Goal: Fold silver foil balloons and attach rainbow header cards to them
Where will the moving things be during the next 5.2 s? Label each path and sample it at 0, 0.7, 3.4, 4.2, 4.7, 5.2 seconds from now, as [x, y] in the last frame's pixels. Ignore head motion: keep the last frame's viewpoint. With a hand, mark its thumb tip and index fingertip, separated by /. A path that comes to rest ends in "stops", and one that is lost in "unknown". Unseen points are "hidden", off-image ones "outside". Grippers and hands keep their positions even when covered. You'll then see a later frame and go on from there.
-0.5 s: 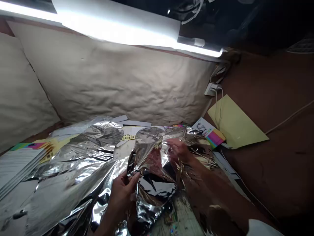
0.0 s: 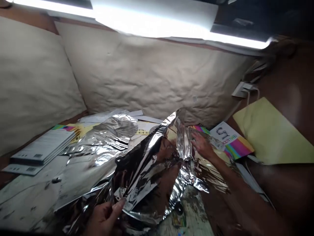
silver foil balloon: [152, 169] [144, 181] [151, 183] [153, 193] [161, 168] [158, 170]
left hand: [128, 200]/[123, 215] [112, 193]/[107, 194] [135, 218]/[146, 211] outside/[129, 233] [144, 169]/[138, 153] [145, 185]/[146, 163]
right hand: [191, 141]/[190, 134] [163, 156]/[159, 147] unknown

